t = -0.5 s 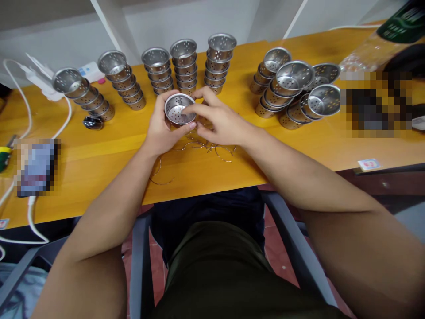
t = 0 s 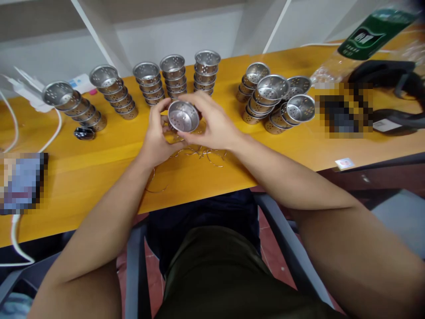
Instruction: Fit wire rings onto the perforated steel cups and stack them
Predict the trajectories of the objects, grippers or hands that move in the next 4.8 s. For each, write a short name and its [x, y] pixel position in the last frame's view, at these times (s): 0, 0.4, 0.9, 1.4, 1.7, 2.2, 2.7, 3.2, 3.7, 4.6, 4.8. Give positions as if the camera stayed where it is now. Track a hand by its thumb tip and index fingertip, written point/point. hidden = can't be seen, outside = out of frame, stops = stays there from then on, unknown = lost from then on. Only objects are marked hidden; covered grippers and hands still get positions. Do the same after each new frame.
perforated steel cup: [183, 117] [225, 89] [261, 66] hidden hidden hidden [262, 68] stops
perforated steel cup: [207, 60] [207, 60] [207, 60] [203, 62] [206, 65] [200, 67] [190, 100] [205, 94] [193, 105] stops
perforated steel cup: [206, 72] [206, 72] [206, 72] [202, 75] [204, 78] [196, 85] [183, 111] [198, 100] [191, 116] [190, 119] hidden
perforated steel cup: [205, 81] [205, 81] [205, 81] [203, 85] [204, 89] [193, 97] [175, 120] [158, 113] [155, 116] [161, 117] [171, 121]
perforated steel cup: [203, 89] [203, 89] [203, 89] [203, 93] [204, 97] [190, 108] [169, 128] [159, 127] [161, 130] [161, 131] [166, 133]
perforated steel cup: [202, 101] [202, 101] [202, 101] [202, 101] [204, 105] [188, 118] [164, 135] [163, 137] [165, 141] hidden hidden
left hand: [190, 145]/[172, 104] [186, 139]/[175, 111] [186, 139]/[177, 114] [184, 137]/[177, 114] [186, 138]/[178, 115] [188, 143]/[165, 103] [188, 140]/[177, 120] [174, 124]/[154, 108] [166, 119]/[162, 112] [180, 131]/[161, 109] [189, 145]/[159, 101]

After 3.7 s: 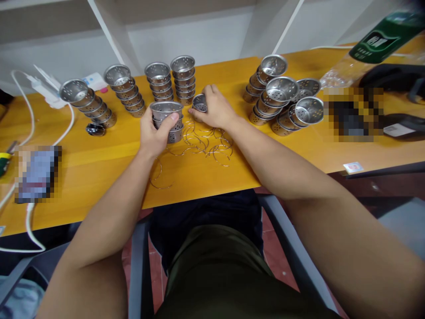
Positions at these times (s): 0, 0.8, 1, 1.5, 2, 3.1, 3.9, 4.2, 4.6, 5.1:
perforated steel cup: [201, 104] [199, 106] [200, 106] [203, 104] [203, 104] [203, 104] [206, 108] [200, 108] [190, 113] [202, 106]
perforated steel cup: [199, 114] [198, 118] hidden hidden hidden [201, 119] [202, 117] [189, 115] [177, 120] [158, 106]
perforated steel cup: [166, 112] [171, 113] [181, 118] [189, 122] [191, 125] [221, 106] [226, 105] stops
perforated steel cup: [171, 127] [170, 127] [174, 130] [177, 129] [179, 132] hidden [152, 121] [146, 125] stops
left hand: [176, 116]/[171, 109] [188, 129]/[170, 106] [196, 142]/[168, 99] [201, 146]/[177, 103] [198, 152]/[186, 117] unknown
right hand: [187, 112]/[197, 99] [184, 112]/[191, 93] [173, 120]/[174, 98] [173, 138]/[168, 115] [177, 144]/[175, 119] [215, 119]/[213, 99] [199, 121]/[196, 97] [188, 122]/[189, 98] [180, 133]/[176, 103] [196, 117]/[190, 93]

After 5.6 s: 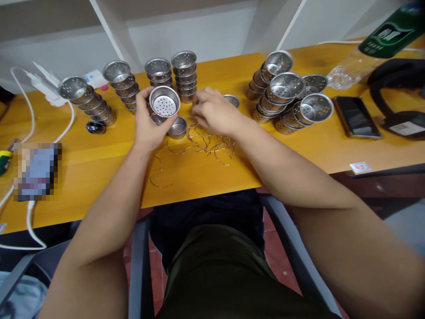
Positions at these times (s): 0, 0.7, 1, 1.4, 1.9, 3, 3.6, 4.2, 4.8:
perforated steel cup: [164, 104] [172, 107] [171, 108] [161, 110] [171, 112] [179, 119] [183, 121] [176, 119] [176, 119]
thin wire ring: hidden [196, 135] [194, 131] [192, 110] [186, 99] [187, 106] [185, 115] [182, 120] [181, 122]
left hand: [183, 117]/[156, 91] [183, 129]/[163, 94] [183, 128]/[161, 95] [183, 122]/[157, 97] [187, 125]/[165, 97] [198, 142]/[176, 104] [201, 150]/[183, 106] [193, 141]/[179, 108] [193, 135]/[179, 106]
right hand: [195, 117]/[190, 120] [204, 129]/[199, 131] [203, 127]/[201, 128] [188, 111]/[191, 109] [187, 98]/[186, 99] [179, 105]/[182, 106] [179, 110]/[183, 112] [182, 130]/[188, 120] [182, 134]/[185, 124]

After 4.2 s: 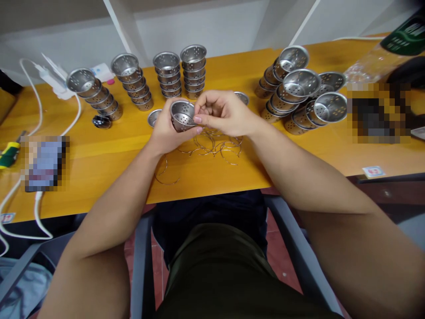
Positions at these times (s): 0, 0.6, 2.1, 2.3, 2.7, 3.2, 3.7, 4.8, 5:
perforated steel cup: [183, 115] [183, 115] [192, 110] [207, 87] hidden hidden hidden hidden hidden
perforated steel cup: [184, 124] [184, 124] [184, 124] [184, 124] [184, 124] [184, 119] [182, 121] [183, 109] [189, 112]
thin wire ring: [191, 116] [190, 117] [194, 110] [208, 87] hidden hidden hidden hidden hidden
left hand: [200, 138]/[187, 103] [200, 132]/[186, 102] [198, 133]/[186, 94] [198, 126]/[181, 89] [197, 123]/[181, 92] [192, 124]/[181, 94] [191, 126]/[182, 97] [197, 129]/[180, 94] [199, 132]/[185, 96]
right hand: [191, 126]/[196, 116] [191, 130]/[193, 120] [190, 130]/[182, 92] [194, 113]/[197, 63] unknown

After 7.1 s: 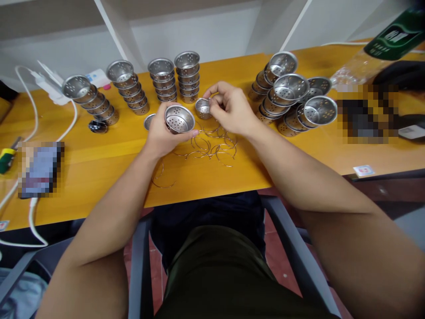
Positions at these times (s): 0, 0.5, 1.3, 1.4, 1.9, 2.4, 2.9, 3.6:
perforated steel cup: [179, 121] [183, 122] [188, 125] [188, 125] [182, 122] [182, 121] stops
thin wire ring: [208, 97] [192, 110] [191, 117] [191, 117] [190, 122] [190, 124] [189, 125] [182, 122]
left hand: [197, 137]/[179, 107] [201, 139]/[182, 109] [205, 143]/[188, 111] [205, 145]/[188, 112] [197, 136]/[185, 112] [199, 138]/[184, 109] [199, 139]/[185, 107] [196, 133]/[178, 104]
right hand: [201, 104]/[199, 102] [192, 109]/[183, 109] [193, 112]/[187, 115] [193, 113]/[187, 115] [192, 122]/[188, 123] [190, 133]/[194, 127] [187, 137]/[191, 129] [192, 121]/[185, 111]

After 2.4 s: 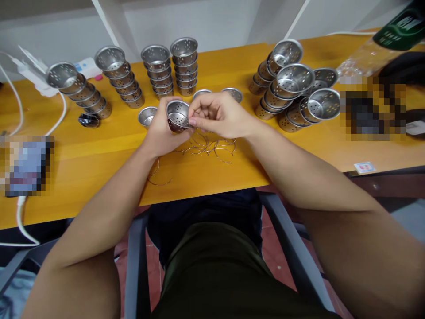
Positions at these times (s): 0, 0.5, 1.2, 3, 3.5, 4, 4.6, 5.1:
perforated steel cup: [232, 96] [232, 96] [232, 96] [232, 96] [232, 96] [232, 96] [232, 96] [229, 87]
right hand: [186, 128]/[190, 122] [183, 132]/[188, 124] [188, 115]/[182, 104] unknown

